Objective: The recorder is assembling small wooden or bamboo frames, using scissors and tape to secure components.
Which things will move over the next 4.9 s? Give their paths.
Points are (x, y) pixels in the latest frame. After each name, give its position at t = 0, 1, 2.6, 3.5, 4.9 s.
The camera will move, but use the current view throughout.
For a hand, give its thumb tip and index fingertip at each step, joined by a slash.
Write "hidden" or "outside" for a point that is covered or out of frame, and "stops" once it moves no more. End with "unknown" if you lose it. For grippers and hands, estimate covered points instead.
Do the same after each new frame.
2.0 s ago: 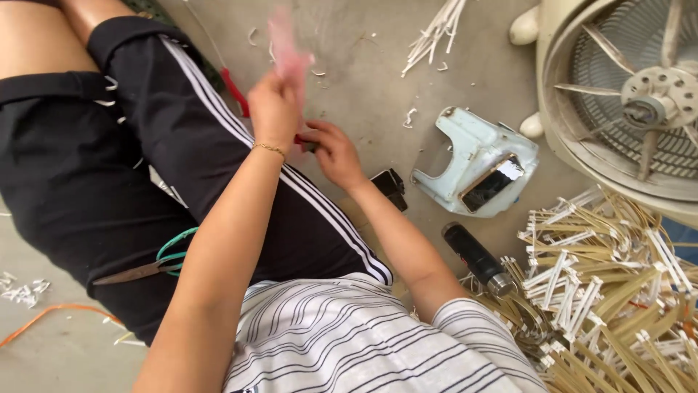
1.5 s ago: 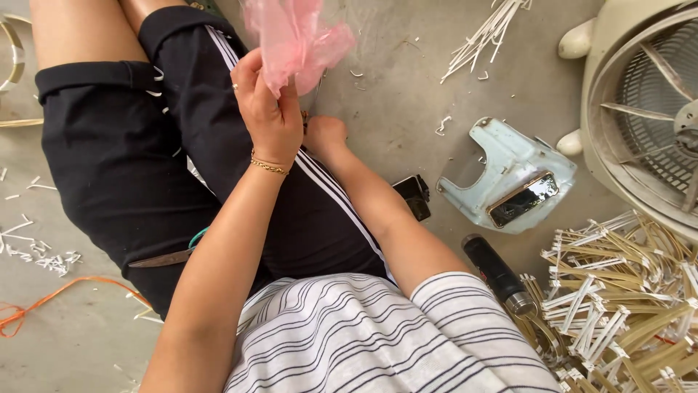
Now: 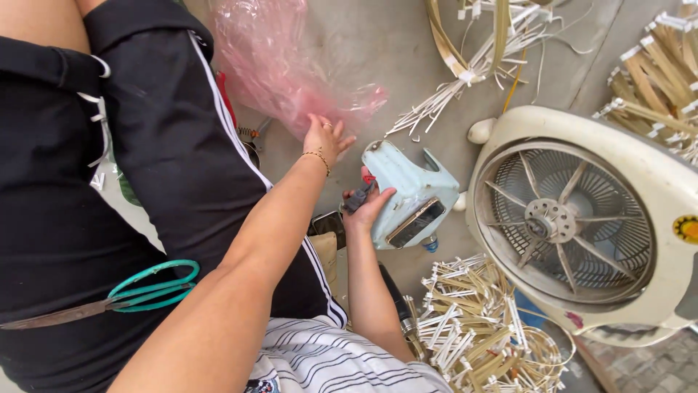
pink plastic bag: (281, 66) (270, 63) (270, 61) (491, 123) outside
small dark gray object: (359, 196) (310, 201) (370, 117) (481, 145) (481, 145)
red-handled pruning shears: (231, 109) (231, 109) (231, 109) (231, 109) (403, 316)
left hand: (335, 159)/(355, 139) (323, 123)/(325, 116) (325, 76)/(329, 68) unknown
right hand: (396, 189)/(369, 171) (326, 163)/(315, 164) (359, 135)/(368, 112) (518, 97)/(519, 78) outside

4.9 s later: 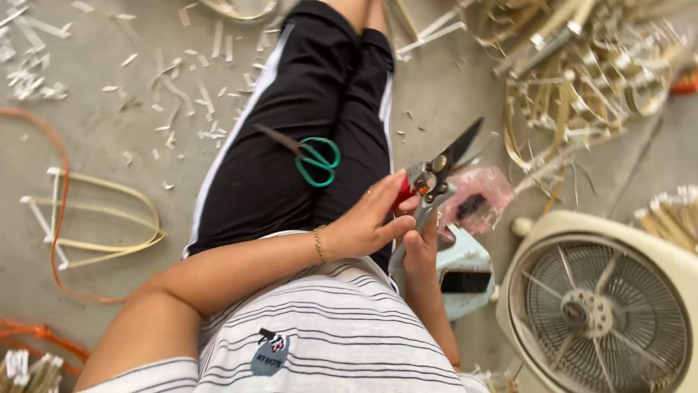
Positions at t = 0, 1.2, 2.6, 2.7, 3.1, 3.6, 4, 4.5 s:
green-handled scissors: (302, 151) (409, 95) (317, 152) stops
red-handled pruning shears: (431, 183) (384, 152) stops
U-shaped bamboo frame with white crossbar: (454, 55) (454, 55) (334, 194) (346, 174) (344, 171) (329, 172) (352, 174) (362, 167)
left hand: (403, 220)/(401, 174) (385, 117)/(388, 107) (271, 166)/(286, 163) (269, 164)/(284, 168) (272, 166)/(284, 174) (251, 156)/(260, 165) (265, 165)/(264, 171) (273, 166)/(272, 180)
right hand: (422, 234)/(416, 202) (502, 83)/(533, 69) (401, 293)/(382, 266) (366, 242)/(353, 239) (270, 207)/(281, 202) (293, 162)/(299, 185) (274, 206)/(274, 206) (265, 212)/(280, 206)

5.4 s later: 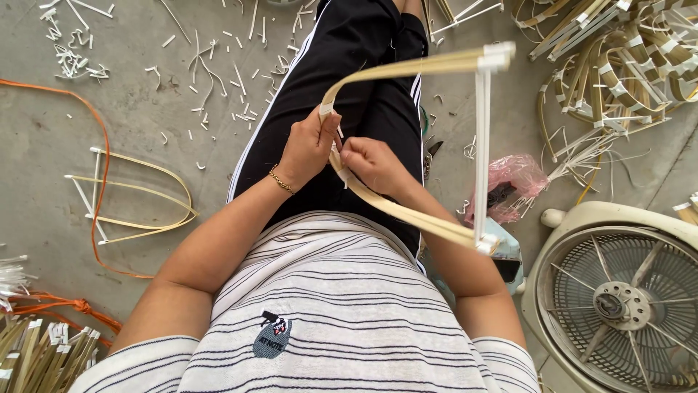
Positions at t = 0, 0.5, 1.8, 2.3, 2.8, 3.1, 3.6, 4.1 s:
U-shaped bamboo frame with white crossbar: (412, 151) (415, 164) (410, 173) (426, 165) (400, 192) (336, 127) (338, 141) (332, 112)
left hand: (339, 116)/(337, 126) (341, 120)/(337, 126) (336, 113)/(330, 117) (342, 120)/(338, 122) (334, 119)/(333, 117) (269, 112)/(270, 100) (298, 95)/(291, 79) (276, 89)/(269, 84)
right hand: (348, 149)/(347, 157) (338, 159)/(340, 159) (324, 189)/(346, 176) (338, 164)/(342, 164) (367, 142)/(368, 143) (407, 150)/(423, 117) (428, 166)/(453, 138) (436, 175)/(441, 172)

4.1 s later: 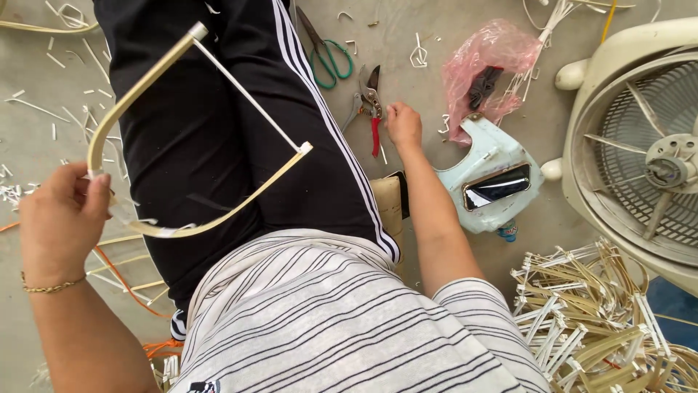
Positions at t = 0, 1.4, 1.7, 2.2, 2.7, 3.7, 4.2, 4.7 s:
green-handled scissors: (321, 49) (282, 183) (227, 219) (226, 212) (238, 246) (250, 243) (244, 252) (262, 240)
U-shaped bamboo frame with white crossbar: (191, 147) (150, 171) (184, 144) (176, 150) (170, 193) (239, 195) (252, 190) (282, 62)
left hand: (100, 179)/(94, 177) (101, 184)/(115, 173) (93, 192)/(106, 178) (88, 206)/(102, 191) (28, 229)/(33, 211) (8, 242)/(9, 220) (15, 242)/(7, 224) (50, 208)/(28, 193)
right hand: (388, 108)/(395, 98) (282, 203)/(276, 166) (235, 240)/(219, 208) (231, 229)/(228, 207) (240, 269)/(225, 239) (250, 269)/(239, 238) (247, 274)/(228, 247) (230, 271)/(222, 221)

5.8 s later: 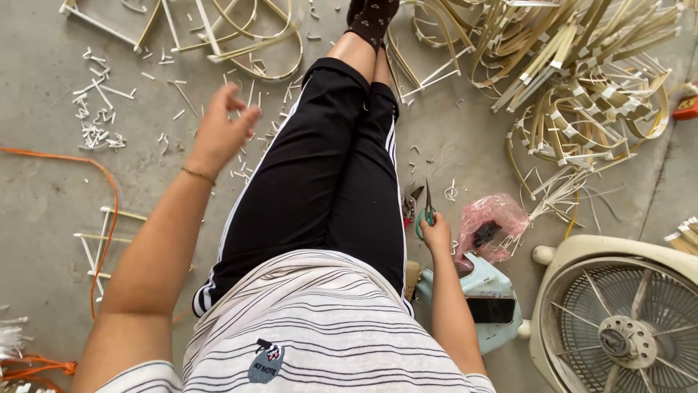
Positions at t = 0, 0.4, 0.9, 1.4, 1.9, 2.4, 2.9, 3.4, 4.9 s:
U-shaped bamboo frame with white crossbar: (423, 57) (423, 57) (423, 57) (449, 96) (400, 120) (386, 148) (377, 171) (413, 140) (389, 186)
left hand: (253, 106)/(226, 84) (338, 132)/(338, 120) (345, 120)/(348, 113) (342, 105)/(345, 100) (343, 101)/(348, 98) (330, 133)/(334, 128) (323, 124)/(325, 126) (325, 143)/(325, 132) (348, 174)/(354, 149)
right hand: (420, 217)/(429, 214) (422, 195)/(436, 185) (409, 97)/(432, 70) (441, 137)/(442, 131) (467, 169)/(479, 150) (431, 198)/(414, 182) (430, 212)/(405, 198) (411, 222)/(406, 219) (355, 170)/(359, 178)

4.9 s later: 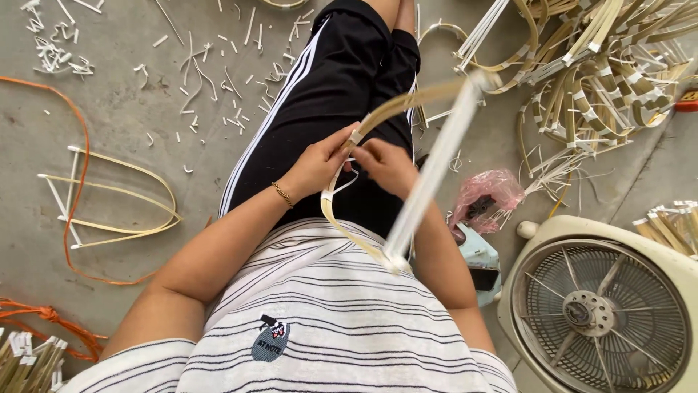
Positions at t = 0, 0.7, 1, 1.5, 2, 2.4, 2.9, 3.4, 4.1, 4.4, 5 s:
green-handled scissors: hidden hidden hidden hidden hidden hidden hidden (416, 181) (443, 173) (390, 181) (381, 201)
U-shaped bamboo frame with white crossbar: (393, 169) (414, 199) (413, 197) (372, 188) (273, 153) (348, 176) (362, 167) (361, 145) (360, 159) (301, 180) (315, 204)
left hand: (349, 152)/(358, 123) (343, 159)/(354, 145) (340, 155)/(350, 129) (346, 151)/(356, 135) (347, 178)/(352, 167) (347, 158)/(347, 157) (338, 149)/(340, 143) (313, 118)/(295, 104) (350, 65)/(343, 67) (356, 80)/(349, 95) (353, 117)/(360, 118)
right hand: (358, 149)/(361, 157) (357, 149)/(355, 157) (354, 145)/(352, 154) (364, 134)/(361, 140) (370, 143)/(364, 160) (356, 130)/(349, 145) (384, 131)/(373, 135) (410, 195)/(427, 185) (427, 181)/(445, 165) (374, 196)/(389, 167) (366, 214)/(374, 183)

